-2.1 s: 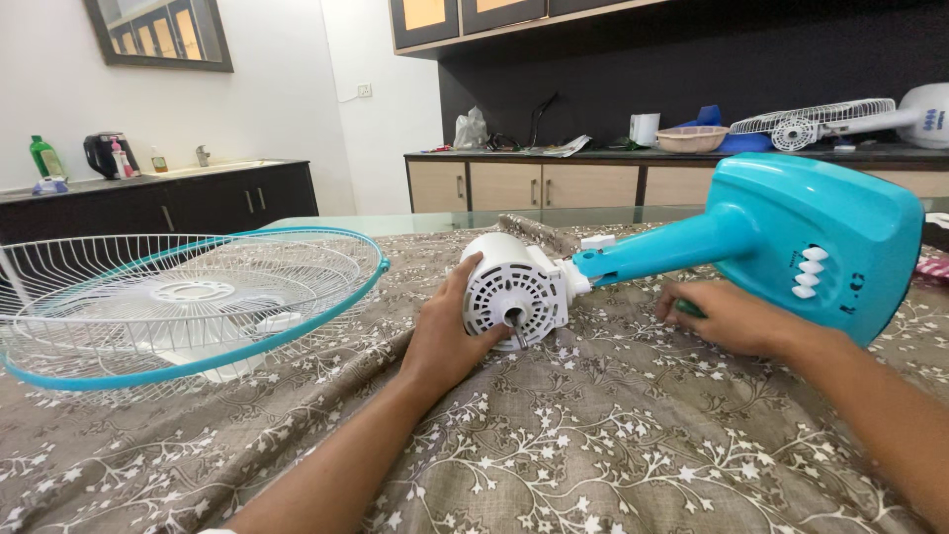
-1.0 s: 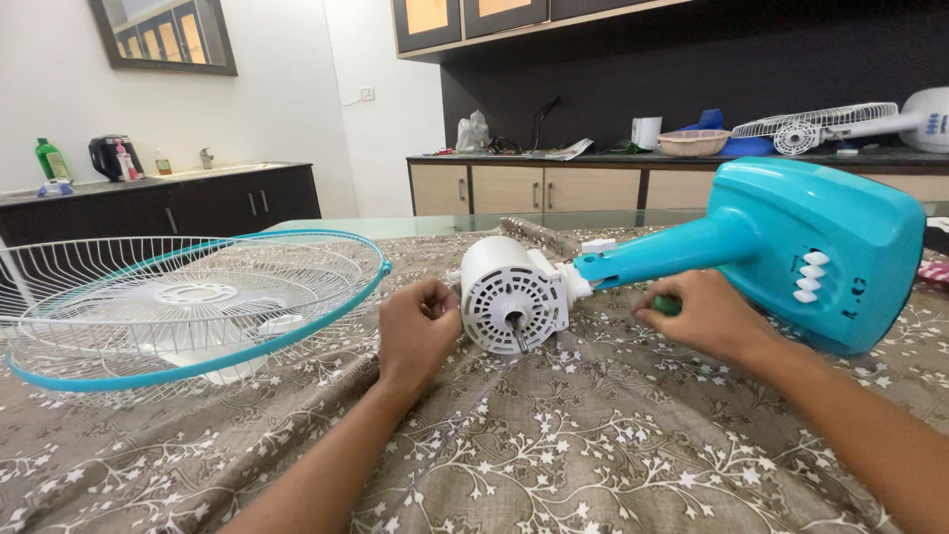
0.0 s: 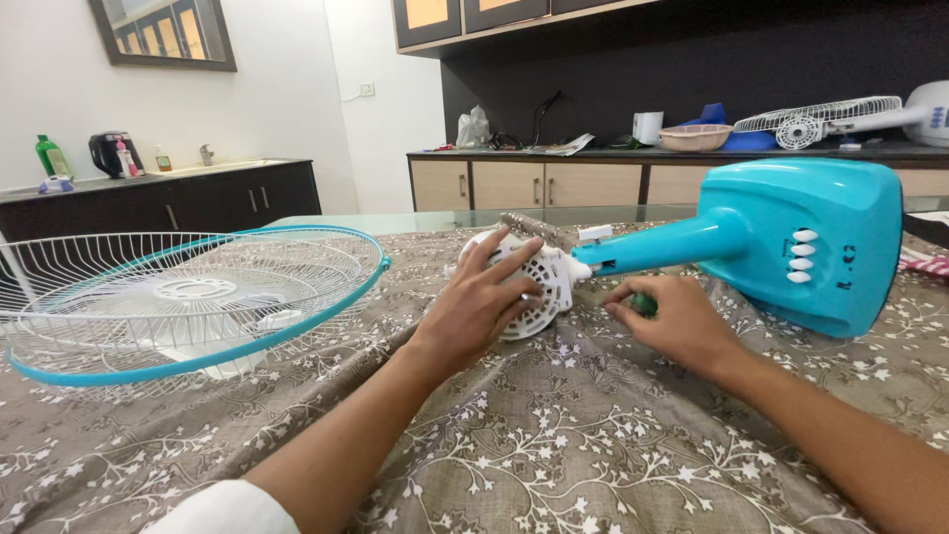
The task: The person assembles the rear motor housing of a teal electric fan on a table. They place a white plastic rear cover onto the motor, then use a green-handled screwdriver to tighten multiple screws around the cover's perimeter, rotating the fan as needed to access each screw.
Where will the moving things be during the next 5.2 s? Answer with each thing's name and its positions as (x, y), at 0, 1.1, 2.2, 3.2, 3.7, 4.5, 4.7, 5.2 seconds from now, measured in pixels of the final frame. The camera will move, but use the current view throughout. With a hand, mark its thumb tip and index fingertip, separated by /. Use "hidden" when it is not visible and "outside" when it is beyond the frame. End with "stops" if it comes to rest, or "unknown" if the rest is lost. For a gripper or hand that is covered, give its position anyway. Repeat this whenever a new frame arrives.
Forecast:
green-handled screwdriver: (644, 304) hidden (549, 280) (532, 269) (546, 279) (552, 272) stops
left hand: (537, 305)/(532, 294) (535, 228)/(534, 229) (533, 217)/(535, 230) (533, 214)/(521, 242) (533, 216)/(525, 242) (534, 216)/(531, 233) (535, 217)/(531, 239) (536, 214)/(533, 231)
right hand: (609, 312)/(604, 302) (566, 330)/(529, 254) (527, 278)/(529, 270) (519, 272)/(523, 264) (515, 274)/(514, 260) (517, 274)/(523, 262) (513, 269)/(519, 258) (511, 266)/(517, 256)

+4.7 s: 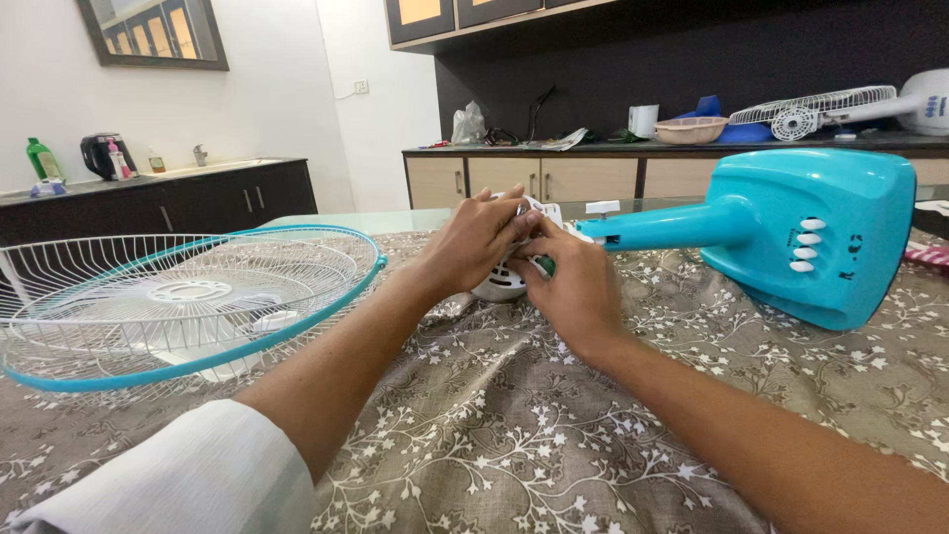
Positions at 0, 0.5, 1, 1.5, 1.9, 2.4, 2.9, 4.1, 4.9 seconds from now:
green-handled screwdriver: (544, 264) (545, 261) (544, 256) (532, 266) (589, 245) (564, 223) (538, 222) (536, 215) (526, 223)
left hand: (530, 212)/(526, 235) (531, 209)/(528, 227) (535, 208)/(519, 236) (532, 209)/(518, 230) (533, 203)/(521, 226) (527, 198)/(512, 223) (527, 196)/(513, 221) (529, 199)/(516, 226) (528, 204)/(521, 217)
right hand: (509, 265)/(514, 254) (507, 262)/(512, 252) (512, 266)/(517, 256) (517, 267)/(510, 259) (559, 222)/(552, 226) (545, 222)/(537, 209) (540, 214)/(539, 213) (526, 209)/(533, 183) (519, 218)/(519, 193)

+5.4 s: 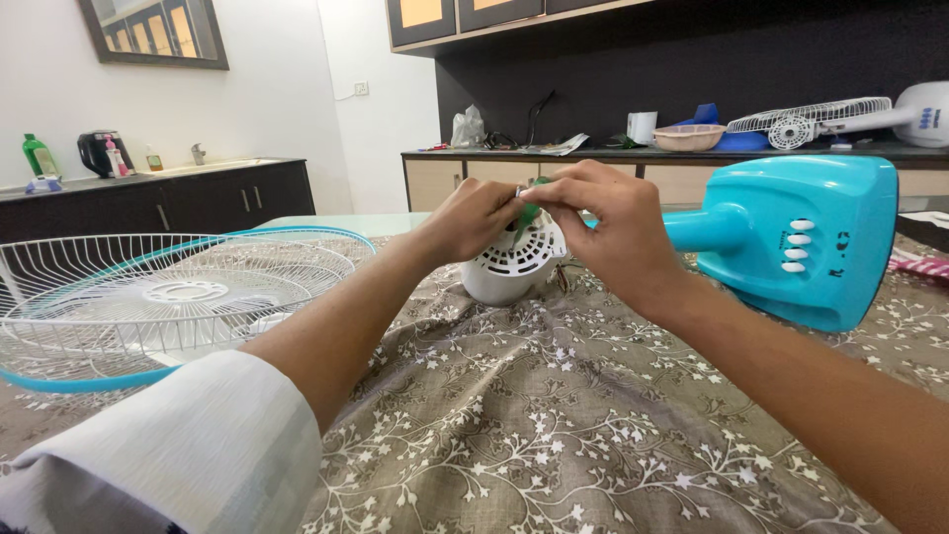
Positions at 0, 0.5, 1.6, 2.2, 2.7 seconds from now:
right hand: (545, 204)/(526, 185) (528, 211)/(523, 184) (512, 215)/(515, 184) (506, 208)/(517, 178) (520, 221)/(517, 194)

